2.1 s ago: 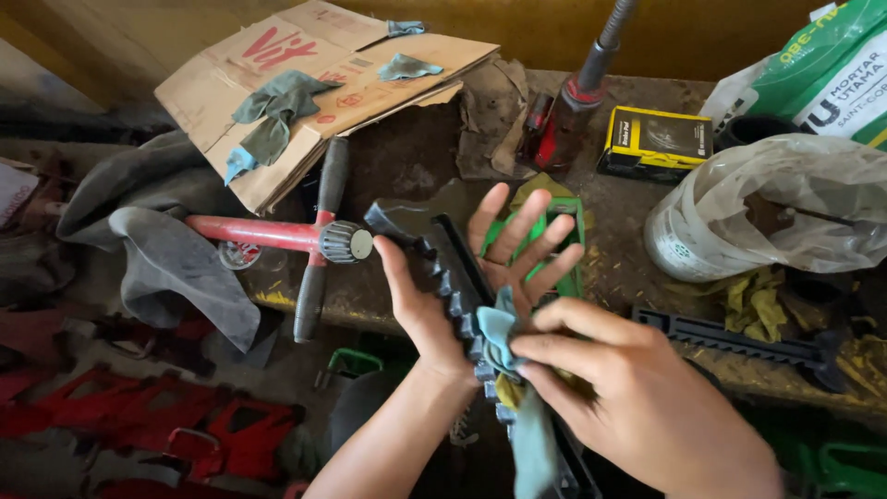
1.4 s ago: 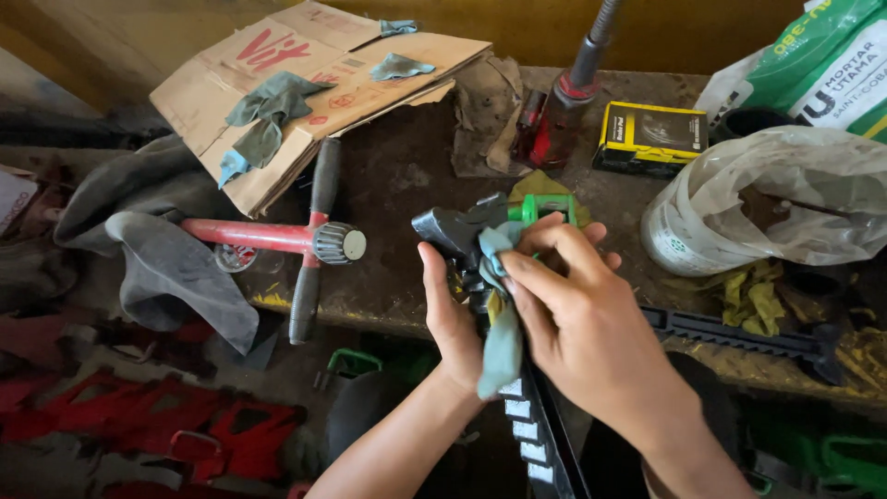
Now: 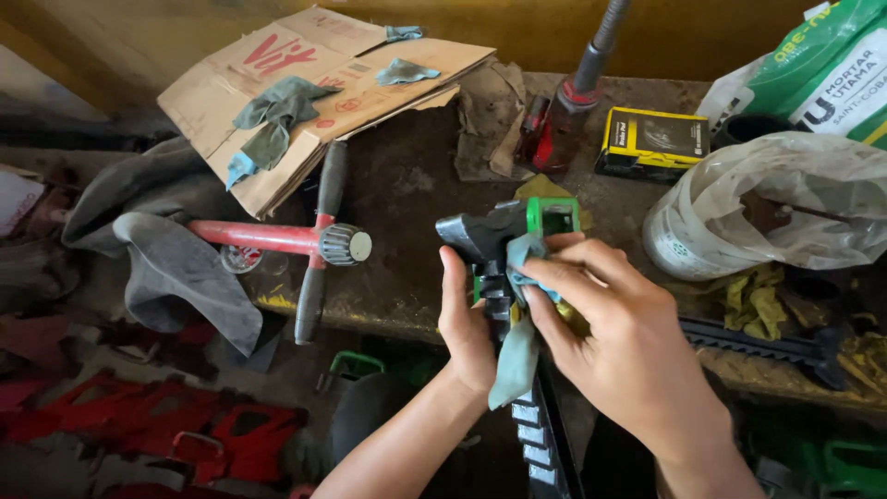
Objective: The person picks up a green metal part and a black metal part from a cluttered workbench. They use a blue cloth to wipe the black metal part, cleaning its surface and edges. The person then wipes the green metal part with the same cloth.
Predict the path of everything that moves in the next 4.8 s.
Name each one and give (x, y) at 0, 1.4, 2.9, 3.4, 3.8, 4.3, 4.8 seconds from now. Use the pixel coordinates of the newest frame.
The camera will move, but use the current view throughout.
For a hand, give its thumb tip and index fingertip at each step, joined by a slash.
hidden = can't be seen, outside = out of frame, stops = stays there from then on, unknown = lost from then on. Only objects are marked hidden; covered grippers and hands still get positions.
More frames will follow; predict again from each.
black toothed metal ratchet bar: (527, 377) (425, 311) (415, 293) (402, 290) (399, 295) (409, 305) (415, 326)
blue and yellow cloth bundle: (521, 305) (537, 388) (507, 363) (550, 306) (496, 364) (541, 412) (573, 349)
left hand: (441, 257)/(537, 257) (303, 240)/(406, 207) (287, 243)/(384, 219) (269, 253)/(362, 228) (265, 249)/(360, 222) (270, 252)/(359, 230) (284, 241)/(376, 236)
right hand: (533, 296)/(527, 265) (529, 406)/(511, 365) (514, 350)/(545, 357) (551, 322)/(556, 294) (536, 437)/(499, 364) (584, 452)/(573, 394) (598, 379)/(587, 327)

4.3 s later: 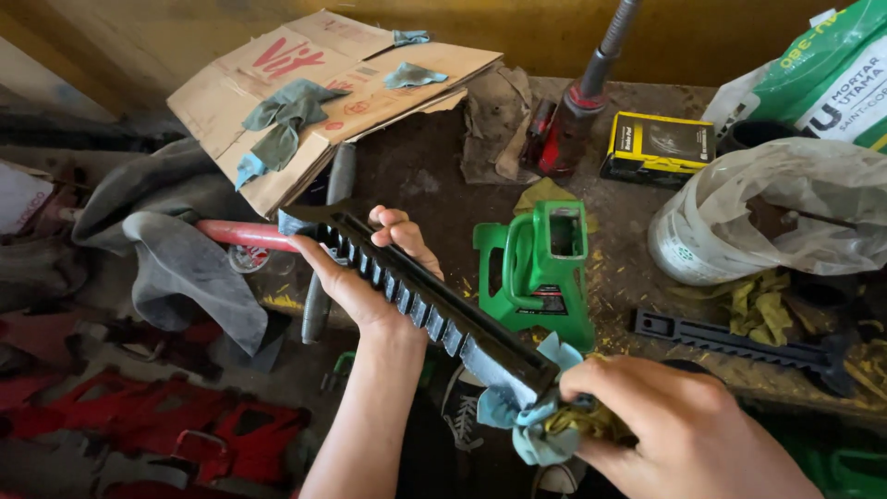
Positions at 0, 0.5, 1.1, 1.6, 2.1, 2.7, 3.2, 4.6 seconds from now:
black toothed metal ratchet bar: (419, 297) (425, 318) (419, 310) (407, 296) (404, 277) (403, 283) (406, 283) (474, 297)
blue and yellow cloth bundle: (547, 409) (585, 347) (490, 337) (490, 332) (473, 257) (486, 333) (477, 330) hidden
left hand: (282, 238)/(372, 219) (297, 227)/(391, 226) (287, 236)/(405, 239) (285, 244)/(410, 239) (304, 263)/(422, 238) (287, 238)/(398, 231) (289, 247)/(408, 238) (425, 311)/(522, 241)
right hand: (589, 450)/(581, 392) (609, 379)/(601, 326) (454, 364)/(466, 309) (451, 387)/(461, 326) (442, 365)/(459, 273) (495, 390)/(488, 307) (434, 355)/(448, 266) (504, 303)/(504, 262)

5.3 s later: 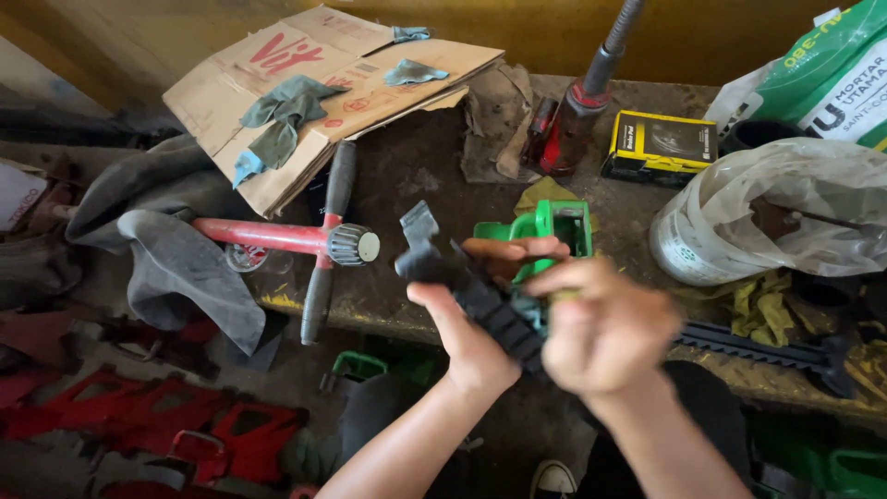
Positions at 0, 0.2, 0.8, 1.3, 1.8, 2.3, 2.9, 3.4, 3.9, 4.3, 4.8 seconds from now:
black toothed metal ratchet bar: (488, 308) (497, 331) (480, 340) (475, 343) (517, 354) (532, 373) (554, 379) (575, 345) (598, 366) (610, 384) (577, 349)
blue and yellow cloth bundle: (534, 305) (678, 281) (503, 285) (506, 315) (514, 250) (513, 267) (558, 226) (628, 250) (600, 285) (604, 322) (580, 280)
left hand: (409, 301)/(513, 256) (380, 255)/(494, 248) (361, 241)/(471, 235) (363, 240)/(491, 213) (413, 237)/(536, 185) (448, 235)/(575, 208) (519, 268)/(595, 276) (640, 346)/(622, 324) (641, 399)/(635, 325) (626, 423)/(631, 376) (610, 388)/(610, 357)
right hand: (580, 299)/(579, 273) (760, 278)/(666, 280) (502, 322)/(495, 291) (514, 340)/(495, 306) (520, 274)/(515, 234) (503, 299)/(503, 264) (543, 265)/(549, 211) (655, 222)/(664, 185) (609, 258)/(584, 229) (589, 272)/(580, 311) (619, 260)/(571, 263)

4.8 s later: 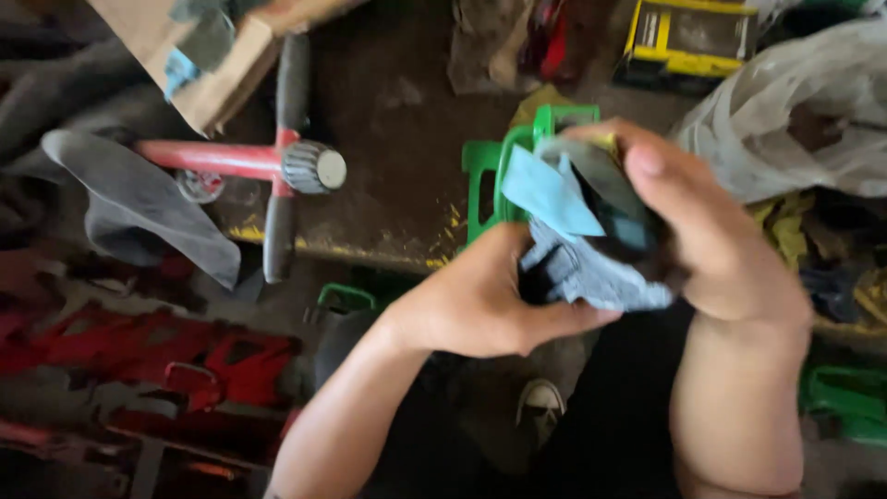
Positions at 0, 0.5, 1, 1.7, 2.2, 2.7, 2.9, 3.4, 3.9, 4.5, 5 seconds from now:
black toothed metal ratchet bar: (568, 274) (549, 298) (542, 396) (602, 348) (455, 186) (416, 191) (404, 190) (349, 211) (365, 252) (301, 257) (311, 254)
blue and yellow cloth bundle: (575, 191) (591, 189) (656, 238) (602, 267) (505, 245) (464, 246) (460, 242) (512, 265) (529, 275) (523, 300) (518, 277)
left hand: (605, 320)/(607, 281) (626, 342)/(606, 326) (680, 358)/(653, 337) (461, 170)/(604, 177) (393, 186)/(535, 151) (336, 198)/(482, 188) (322, 189)/(460, 191) (149, 189)/(265, 163) (111, 232)/(245, 201) (82, 349)/(229, 245) (86, 320)/(250, 245)
right hand: (627, 163)/(564, 169) (618, 201)/(608, 159) (747, 252)/(713, 214) (655, 258)/(659, 234) (544, 274)/(524, 249) (475, 291)/(471, 262) (481, 276)/(480, 257) (515, 291)/(510, 243) (533, 237)/(518, 220) (527, 322)/(494, 280) (535, 304)/(493, 283)

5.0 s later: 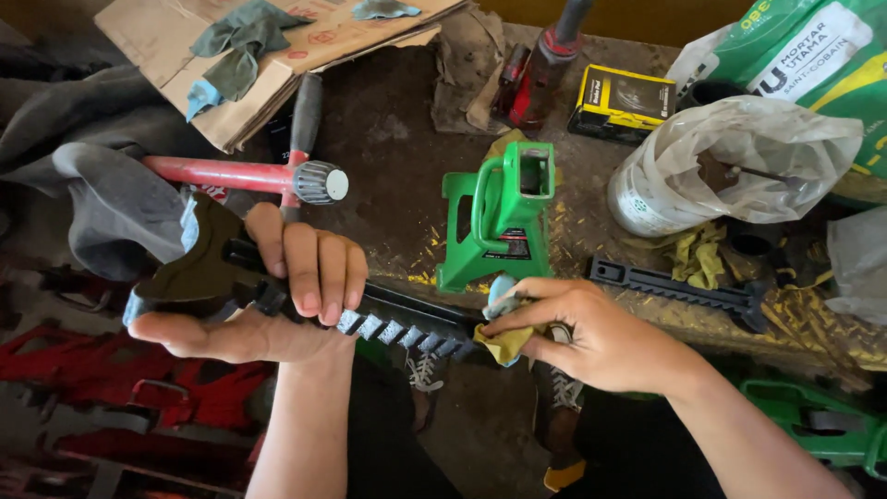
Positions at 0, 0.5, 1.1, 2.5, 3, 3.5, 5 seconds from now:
black toothed metal ratchet bar: (319, 294) (327, 301) (414, 259) (434, 154) (437, 165) (440, 198) (440, 198)
blue and yellow cloth bundle: (506, 326) (499, 335) (567, 287) (559, 173) (557, 176) (551, 161) (561, 120)
green metal jack stand base: (499, 218) (499, 218) (499, 218) (499, 218) (499, 218) (530, 216) (550, 170)
left hand: (120, 339)/(278, 281) (177, 358)/(300, 278) (454, 177)/(431, 195) (446, 165)/(401, 142) (452, 162)/(426, 144) (563, 189)/(536, 145) (545, 263)/(528, 226)
right hand: (521, 352)/(484, 330) (497, 347)/(491, 323) (569, 288)/(559, 264) (563, 176)/(573, 157) (552, 172)/(552, 164) (542, 166)/(531, 158) (579, 145)/(562, 137)

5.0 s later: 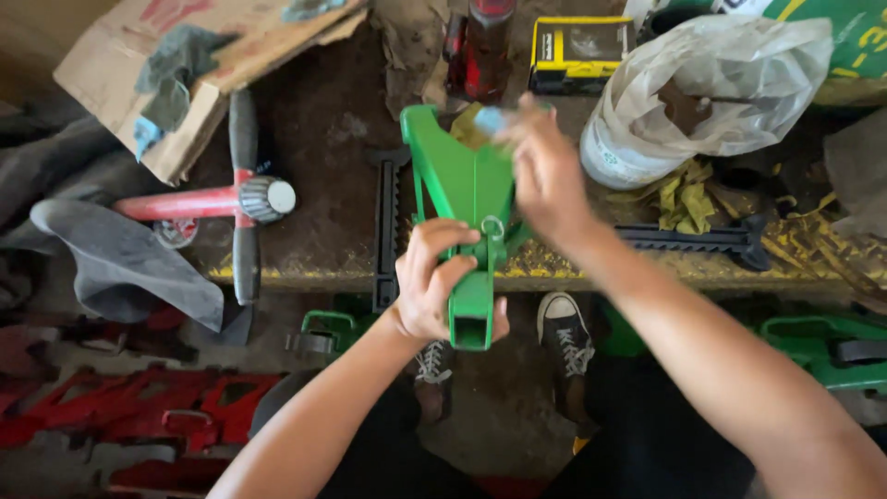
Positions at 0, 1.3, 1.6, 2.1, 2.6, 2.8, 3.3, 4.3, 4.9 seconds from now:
blue and yellow cloth bundle: (496, 125) (552, 133) (564, 99) (532, 153) (502, 173) (499, 199) (478, 214) hidden hidden
green metal jack stand base: (468, 208) (472, 214) (471, 211) (471, 209) (471, 210) (472, 206) (479, 198) (475, 203) (438, 200)
left hand: (502, 293)/(470, 260) (502, 316)/(480, 281) (500, 316)/(480, 274) (500, 311)/(480, 263) (503, 310)/(481, 261) (506, 312)/(486, 262) (510, 306)/(487, 256) (505, 287)/(483, 242) (510, 289)/(483, 234)
right hand: (521, 149)/(502, 142) (559, 91)/(566, 126) (570, 103)/(564, 99) (528, 180)/(532, 141) (542, 226)/(524, 155) (551, 253)/(513, 186) (542, 265)/(500, 205) (512, 268)/(521, 239) (544, 253)/(537, 226)

